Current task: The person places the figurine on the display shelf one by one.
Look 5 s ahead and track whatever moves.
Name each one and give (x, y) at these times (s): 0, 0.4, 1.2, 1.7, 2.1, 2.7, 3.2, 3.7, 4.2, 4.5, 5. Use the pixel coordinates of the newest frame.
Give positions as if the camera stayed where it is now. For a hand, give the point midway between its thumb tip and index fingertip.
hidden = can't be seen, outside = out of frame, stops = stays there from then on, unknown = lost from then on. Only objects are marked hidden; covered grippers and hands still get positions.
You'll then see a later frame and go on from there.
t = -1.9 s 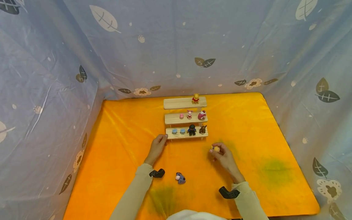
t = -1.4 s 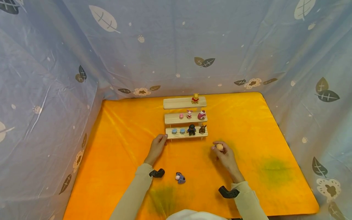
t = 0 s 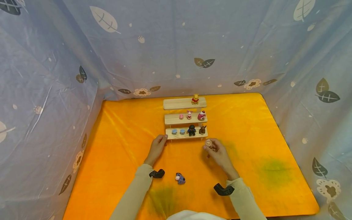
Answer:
small beige figurine: (210, 144) (208, 139) (204, 124) (203, 113) (204, 104) (200, 96) (198, 90) (195, 84) (192, 81) (190, 83) (187, 86)
right hand: (206, 145) (206, 137) (203, 122) (203, 112) (203, 103) (200, 94) (198, 88) (196, 81) (192, 78) (190, 81) (188, 85)

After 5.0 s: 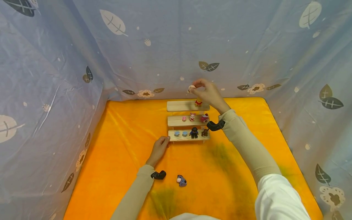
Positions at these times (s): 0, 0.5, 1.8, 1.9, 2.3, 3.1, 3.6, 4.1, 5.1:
small beige figurine: (191, 89) (190, 95) (188, 102) stops
right hand: (192, 87) (190, 93) (187, 100) (187, 98) (195, 89) (203, 93) (202, 102) (193, 111) (191, 130)

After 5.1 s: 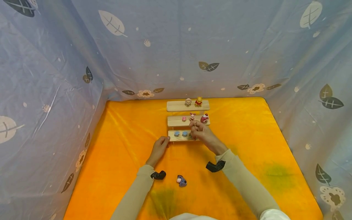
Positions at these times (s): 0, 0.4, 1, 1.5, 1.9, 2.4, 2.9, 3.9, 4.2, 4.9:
blue-purple donkey figurine: (181, 181) (181, 181) (181, 181) (181, 181) (181, 181) (181, 181) (181, 182) (181, 172) (181, 167) (181, 160)
right hand: (191, 131) (187, 141) (179, 156) (177, 172) (177, 178) (178, 182) (178, 184) (180, 175) (179, 168) (179, 160)

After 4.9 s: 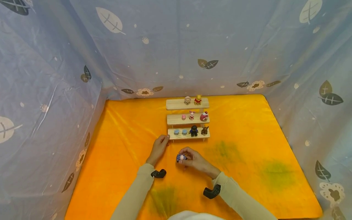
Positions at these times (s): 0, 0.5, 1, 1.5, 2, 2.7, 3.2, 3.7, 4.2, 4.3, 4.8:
blue-purple donkey figurine: (181, 158) (180, 157) (180, 155) (180, 154) (180, 152) (180, 143) (182, 131) (186, 118) (187, 110) (187, 107) (189, 97)
right hand: (179, 158) (179, 157) (179, 154) (179, 155) (180, 151) (180, 141) (183, 129) (187, 116) (188, 106) (188, 104) (191, 94)

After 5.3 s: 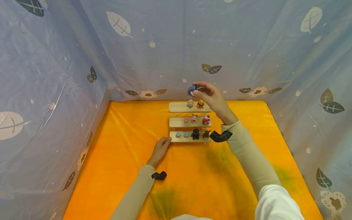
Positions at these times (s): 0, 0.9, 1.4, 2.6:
blue-purple donkey figurine: (193, 90) (183, 86) (178, 94) (178, 104)
right hand: (195, 88) (184, 81) (178, 90) (177, 101)

